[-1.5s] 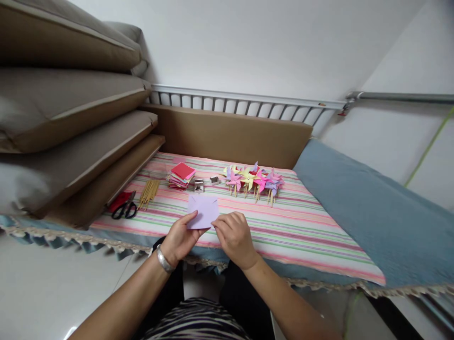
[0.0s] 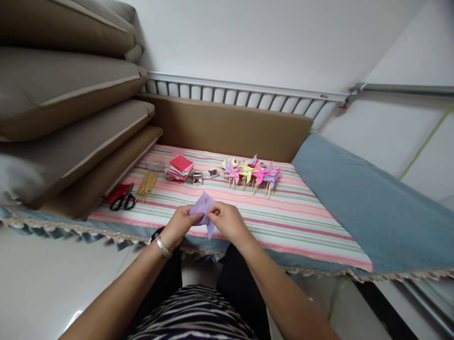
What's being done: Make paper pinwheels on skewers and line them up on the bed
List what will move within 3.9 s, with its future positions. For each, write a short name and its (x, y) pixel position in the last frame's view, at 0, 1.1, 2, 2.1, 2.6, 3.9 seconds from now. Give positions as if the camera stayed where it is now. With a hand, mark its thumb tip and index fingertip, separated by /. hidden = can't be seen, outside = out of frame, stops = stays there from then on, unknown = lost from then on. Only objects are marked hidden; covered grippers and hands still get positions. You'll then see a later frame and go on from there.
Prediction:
left hand: (208, 214)/(207, 216) (204, 220)/(205, 212) (198, 208)/(194, 210) (197, 207)/(192, 210) (203, 212)/(198, 214) (207, 218)/(204, 219)
right hand: (209, 213)/(208, 216) (206, 219)/(204, 204) (212, 218)/(215, 202) (214, 227)/(209, 214) (209, 221)/(204, 222) (208, 217)/(207, 216)

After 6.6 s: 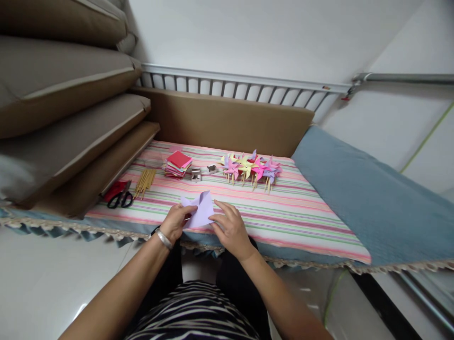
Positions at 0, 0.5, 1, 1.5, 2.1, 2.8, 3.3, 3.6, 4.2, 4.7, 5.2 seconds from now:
lavender paper pinwheel: (201, 211) (200, 210) (203, 214) (204, 215) (210, 221) (211, 210) (205, 209) (202, 210) (208, 215) (207, 215) (205, 212)
left hand: (200, 208)/(198, 206) (201, 209)/(199, 208) (206, 212)/(206, 212) (207, 213)/(207, 212) (208, 222)/(212, 209) (208, 210)/(206, 208) (206, 209)/(204, 209) (204, 207)/(201, 207) (210, 214)/(208, 213) stops
right hand: (214, 222)/(209, 219) (211, 217)/(207, 217) (209, 213)/(207, 214) (210, 213)/(209, 214) (213, 218)/(204, 200) (215, 206)/(222, 187) (212, 208)/(219, 191) (214, 227)/(208, 217) (215, 215)/(210, 216) stops

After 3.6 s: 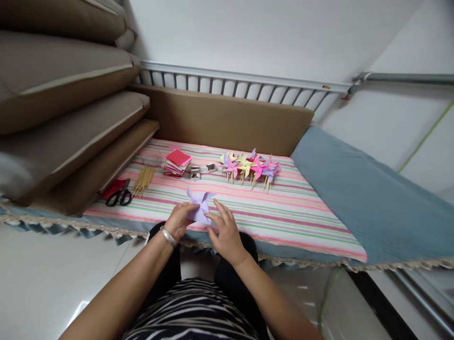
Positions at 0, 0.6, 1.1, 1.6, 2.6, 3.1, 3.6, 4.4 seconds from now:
lavender paper pinwheel: (201, 208) (206, 213) (205, 213) (203, 210) (189, 160) (172, 155) (164, 153) (208, 176)
left hand: (202, 205)/(199, 205) (208, 213)/(206, 212) (207, 216)/(208, 214) (208, 213)/(206, 213) (188, 160)/(190, 159) (171, 155)/(173, 152) (165, 153)/(165, 151) (206, 175)/(207, 176)
right hand: (213, 225)/(206, 215) (213, 214)/(208, 214) stops

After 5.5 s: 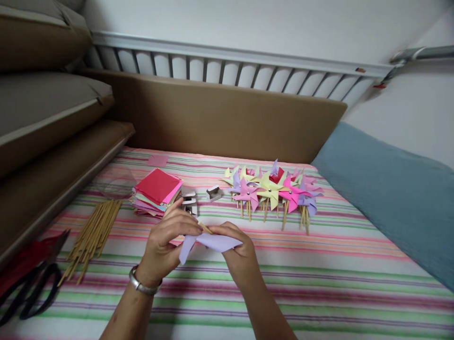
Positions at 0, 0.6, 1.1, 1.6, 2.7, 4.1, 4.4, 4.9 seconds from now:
lavender paper pinwheel: (207, 242) (205, 243) (199, 234) (141, 201) (135, 202) (192, 215) (204, 222) (204, 222)
wooden skewer: (208, 230) (206, 229) (204, 222) (198, 221) hidden hidden hidden hidden
left hand: (200, 238)/(203, 236) (195, 240)/(199, 237) (190, 233)/(192, 229) (142, 204)/(136, 206) (138, 205)/(133, 205) (194, 216)/(192, 213) (208, 224)/(207, 219) (210, 226)/(210, 219)
right hand: (213, 238)/(206, 228) (210, 236)/(204, 228) (214, 230)/(207, 224) (207, 222)/(202, 220) (187, 231)/(186, 233) (216, 226)/(212, 227) (213, 228)/(209, 229) (212, 229)/(210, 227)

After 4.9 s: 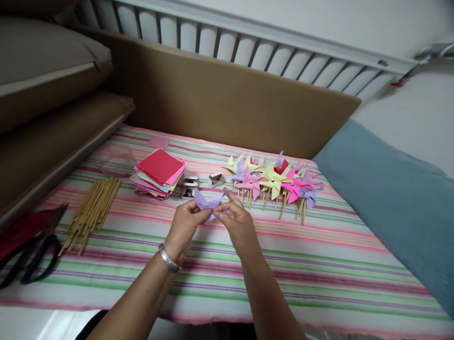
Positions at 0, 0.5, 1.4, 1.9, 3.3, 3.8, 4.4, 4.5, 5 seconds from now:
lavender paper pinwheel: (209, 205) (208, 205) (209, 207) (214, 208) (209, 210) (190, 203) (208, 219) stops
small metal pin: (213, 211) (212, 210) hidden hidden hidden (192, 203) hidden hidden hidden
left hand: (216, 209)/(215, 202) (215, 208)/(214, 205) (215, 210)/(215, 208) (218, 211)/(218, 208) (215, 213)/(214, 206) (190, 204)/(188, 201) (203, 215)/(208, 216) (203, 213)/(208, 214) (202, 211)/(208, 212)
right hand: (216, 212)/(214, 210) (217, 212)/(215, 212) (216, 212)/(216, 212) (217, 212)/(220, 213) (215, 213)/(218, 208) (202, 215)/(200, 214) (219, 211)/(217, 207) (217, 211)/(215, 211) (213, 213)/(211, 214)

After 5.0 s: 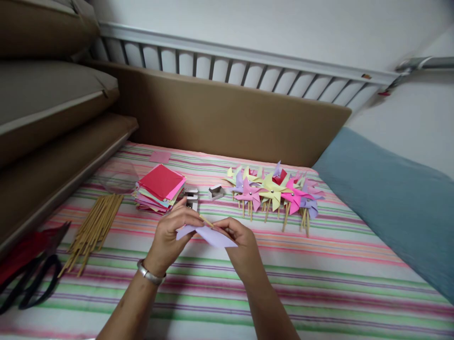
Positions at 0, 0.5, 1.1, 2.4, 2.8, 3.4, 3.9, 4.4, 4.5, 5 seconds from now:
lavender paper pinwheel: (206, 234) (205, 234) (205, 233) (205, 232) (206, 231) (207, 229) (206, 232) (213, 241) (213, 242) (210, 236)
wooden skewer: (211, 226) (210, 225) (210, 224) (210, 224) (208, 223) (233, 218) (242, 215) (223, 217) (218, 219) (210, 223)
left hand: (200, 226)/(206, 228) (200, 226)/(204, 227) (200, 225)/(204, 226) (202, 225)/(204, 226) (204, 224)/(201, 225) (204, 226)/(202, 226) (205, 229)/(204, 230) (211, 236)/(211, 237) (210, 236)/(211, 236) (204, 229)/(206, 229)
right hand: (211, 228)/(210, 229) (212, 228)/(211, 228) (212, 229)/(210, 227) (214, 231)/(211, 228) (217, 233)/(210, 229) (232, 216)/(231, 209) (244, 212)/(247, 208) (225, 219)/(221, 214) (222, 220)/(218, 218) (215, 228)/(207, 222)

